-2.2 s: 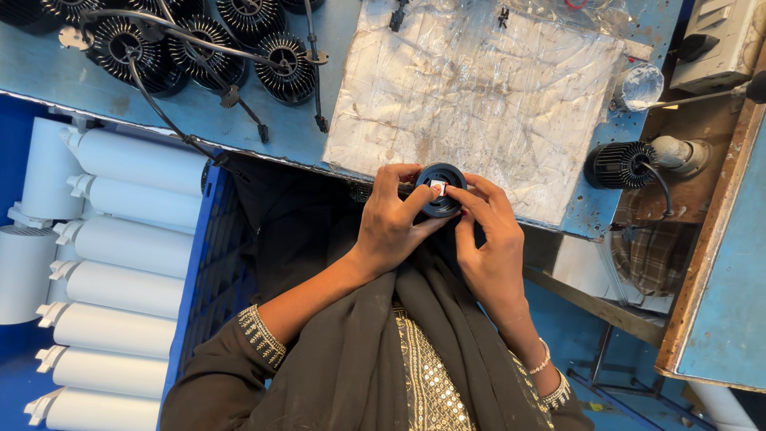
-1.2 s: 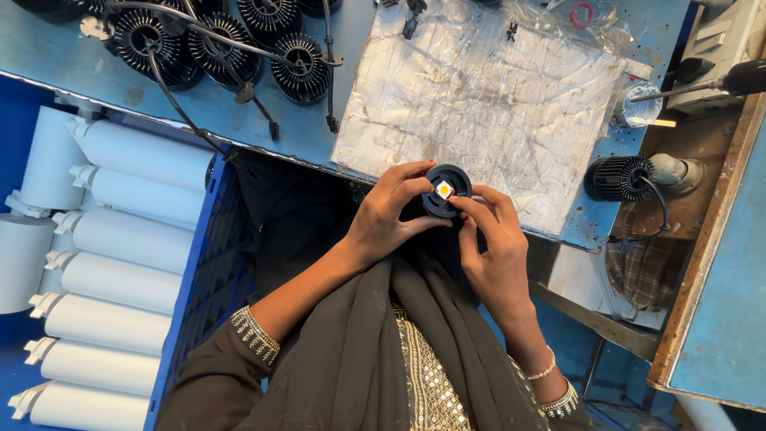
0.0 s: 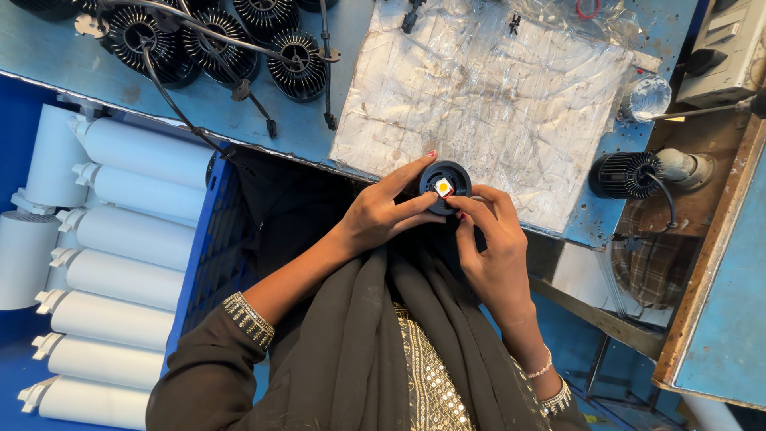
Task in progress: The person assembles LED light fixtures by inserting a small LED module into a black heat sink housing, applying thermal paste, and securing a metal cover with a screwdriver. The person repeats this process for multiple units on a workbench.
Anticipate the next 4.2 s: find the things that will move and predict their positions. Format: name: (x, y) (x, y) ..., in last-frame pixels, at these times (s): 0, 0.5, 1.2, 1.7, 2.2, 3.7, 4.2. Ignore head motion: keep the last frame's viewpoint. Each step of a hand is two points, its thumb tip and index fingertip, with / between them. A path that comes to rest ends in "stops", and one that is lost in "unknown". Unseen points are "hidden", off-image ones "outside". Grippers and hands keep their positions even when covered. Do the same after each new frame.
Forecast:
black cylindrical heat sink housing: (444, 188) (445, 186) (451, 185) (463, 185) (457, 208) (463, 194) (463, 195)
small square LED chip with yellow centre: (443, 187) (443, 185) (453, 185) (463, 185) (458, 206) (463, 195) (462, 195)
left hand: (437, 220)/(435, 195) (437, 219)/(434, 193) (438, 214)/(446, 188) (446, 219)/(453, 187) (488, 253)/(473, 174) (464, 225)/(466, 159) (460, 222)/(460, 168)
right hand: (462, 218)/(452, 199) (461, 216)/(452, 199) (469, 227)/(463, 197) (480, 228)/(476, 198) (456, 244)/(456, 215) (486, 214)/(482, 198) (469, 219)/(468, 196)

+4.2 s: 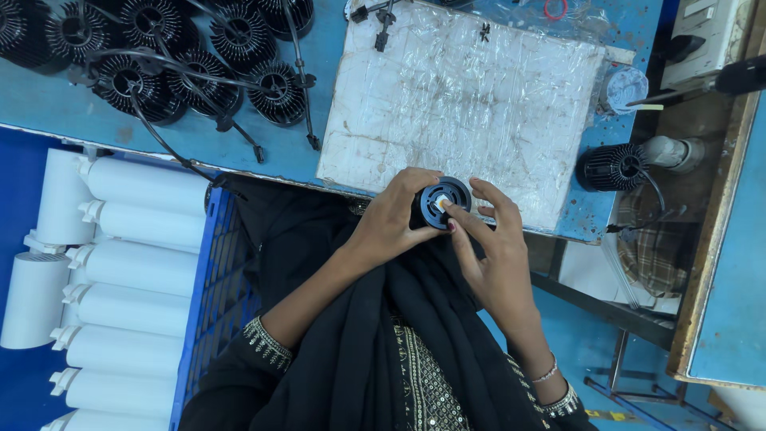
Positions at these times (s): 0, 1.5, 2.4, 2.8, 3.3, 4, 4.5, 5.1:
white round LED holder cover: hidden outside (496, 166) (497, 167) (453, 218) (447, 217) stops
left hand: (445, 229)/(436, 178) (445, 236)/(432, 167) (450, 241)/(438, 176) (450, 241)/(438, 177) (445, 242)/(440, 178) (443, 240)/(438, 190) (446, 242)/(437, 212) (438, 249)/(438, 221)
right hand: (451, 226)/(447, 204) outside (496, 186)/(518, 155) (481, 183)/(516, 156) (453, 242)/(465, 205) (444, 231)/(462, 204) (451, 228)/(461, 201) (446, 231)/(460, 214)

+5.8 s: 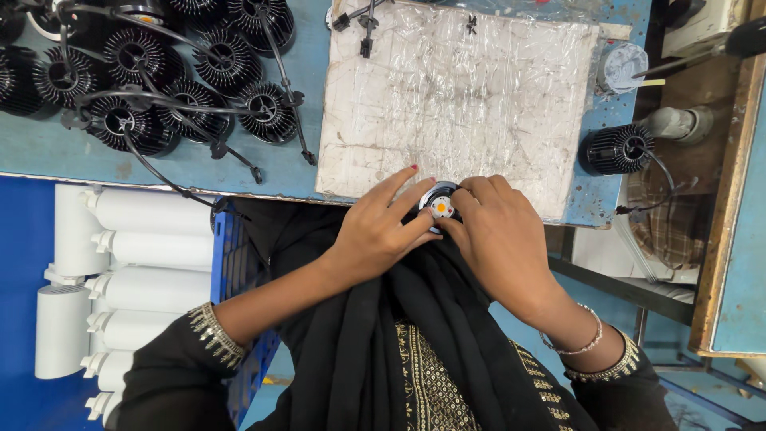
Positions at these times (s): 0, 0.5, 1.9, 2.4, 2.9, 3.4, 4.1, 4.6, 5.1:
left hand: (431, 237)/(425, 214) (433, 233)/(426, 209) (437, 228)/(440, 203) (434, 222)/(443, 198) (433, 231)/(441, 197) (423, 227)/(436, 195) (414, 230)/(426, 198) stops
right hand: (442, 222)/(454, 204) (441, 221)/(456, 202) (458, 231)/(433, 174) (459, 228)/(460, 188) (454, 226)/(456, 190) (452, 226)/(453, 189) (450, 227)/(450, 195) (455, 224)/(448, 195) (489, 138)/(468, 127)

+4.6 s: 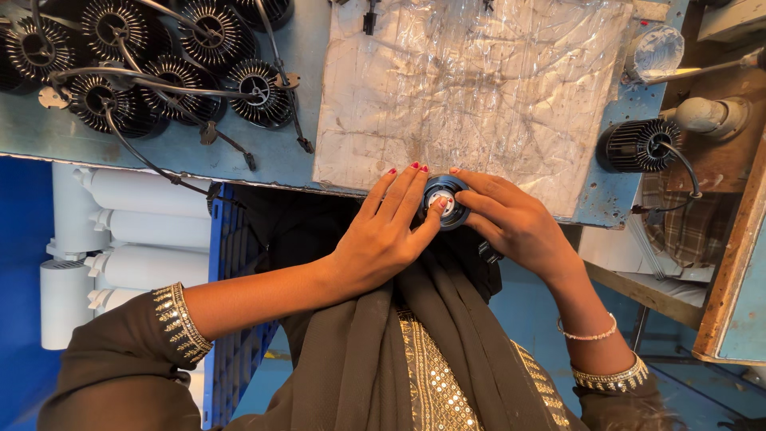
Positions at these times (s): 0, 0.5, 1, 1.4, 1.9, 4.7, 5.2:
black cylindrical heat sink housing: (445, 202) (444, 203) (444, 208) (442, 212) (434, 226) (435, 211) (436, 211)
white round LED holder cover: (442, 204) (441, 206) (442, 209) (441, 212) (433, 228) (433, 212) (435, 213)
left hand: (424, 226)/(434, 198) (420, 227)/(436, 199) (422, 230)/(439, 204) (431, 236)/(440, 208) (425, 249)/(430, 228) (426, 234)/(433, 210) (426, 233)/(433, 210)
right hand: (464, 222)/(459, 191) (508, 131)/(485, 118) outside outside (511, 44)/(513, 35) unknown

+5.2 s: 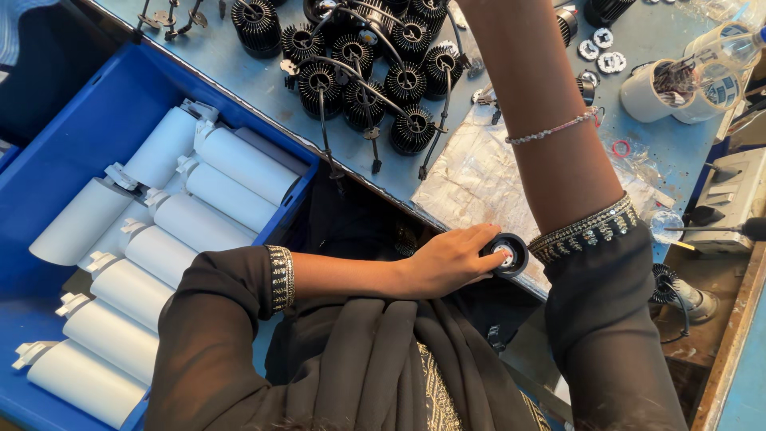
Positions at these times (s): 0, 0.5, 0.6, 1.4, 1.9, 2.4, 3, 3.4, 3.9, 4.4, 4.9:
electric screwdriver with green grip: (754, 229) (754, 229) (754, 229) (754, 229) (754, 229) (754, 229) (761, 218) outside (699, 364) (688, 353) (674, 349)

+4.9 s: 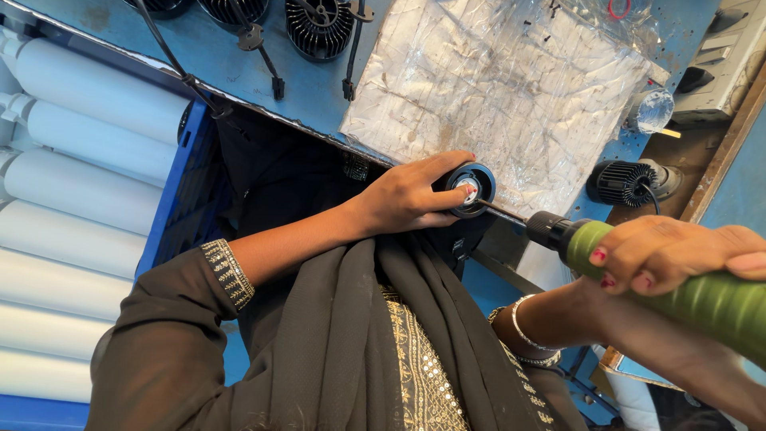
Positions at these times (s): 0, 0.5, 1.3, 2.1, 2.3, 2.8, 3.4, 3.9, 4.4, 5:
electric screwdriver with green grip: (640, 263) (638, 261) outside outside stops
small black screw: hidden hidden hidden (542, 40) (542, 43) (470, 177) (474, 178) hidden hidden hidden
left hand: (452, 219)/(467, 194) (452, 220)/(464, 194) (454, 217)/(469, 187) (452, 217)/(471, 191) (452, 216)/(469, 190) (452, 217)/(472, 188) (451, 218)/(471, 186) (457, 218)/(470, 187) (443, 216)/(466, 185) (451, 217)/(460, 160)
right hand: (745, 267)/(671, 296) (719, 284)/(661, 302) (697, 220)/(671, 220) (543, 43)/(547, 38) (541, 46)/(544, 43) (477, 190)/(478, 172) (479, 184)/(480, 173) (537, 62)/(534, 45) (529, 41)/(533, 37) (458, 205)/(460, 189)

